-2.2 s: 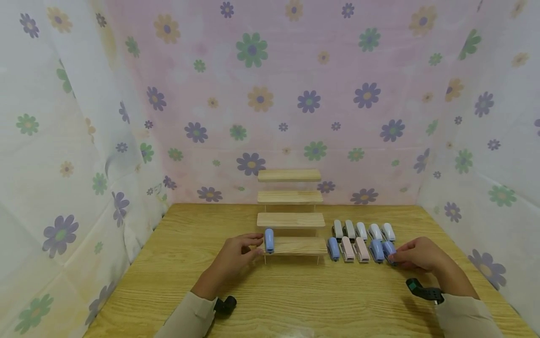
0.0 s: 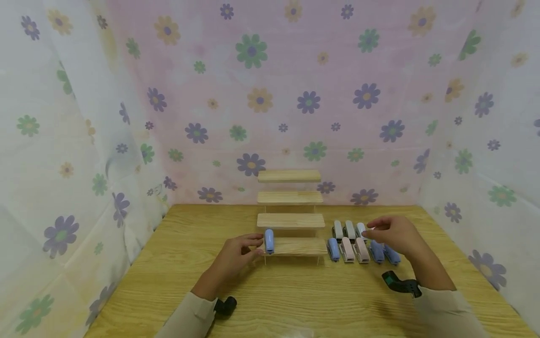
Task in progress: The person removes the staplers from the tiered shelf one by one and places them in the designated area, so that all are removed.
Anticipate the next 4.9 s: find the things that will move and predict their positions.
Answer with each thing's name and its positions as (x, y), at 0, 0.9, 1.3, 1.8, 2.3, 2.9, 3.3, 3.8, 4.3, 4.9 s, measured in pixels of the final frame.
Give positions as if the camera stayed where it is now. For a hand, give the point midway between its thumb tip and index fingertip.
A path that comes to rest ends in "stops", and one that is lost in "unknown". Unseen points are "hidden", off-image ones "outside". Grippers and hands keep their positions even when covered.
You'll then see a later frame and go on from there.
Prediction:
blue mini stapler: (269, 241) (269, 241) (269, 241) (269, 241) (269, 241) (269, 241) (269, 240) (270, 239) (273, 238) (290, 239)
right hand: (369, 231) (326, 222) (314, 223) (298, 227) (286, 234) (276, 238) (274, 240) (274, 243) (278, 243) (296, 243)

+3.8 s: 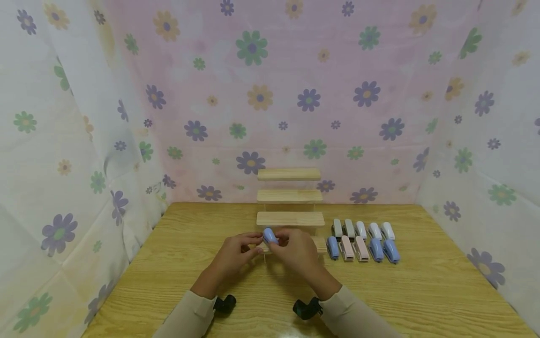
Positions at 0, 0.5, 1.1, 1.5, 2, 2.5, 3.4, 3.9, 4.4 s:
blue mini stapler: (270, 238) (273, 236) (289, 237) (303, 237) (334, 234) (362, 233) (406, 244) (411, 250) (407, 253)
right hand: (274, 242) (278, 241) (296, 242) (311, 241) (342, 237) (370, 238) (414, 247) (420, 254) (415, 257)

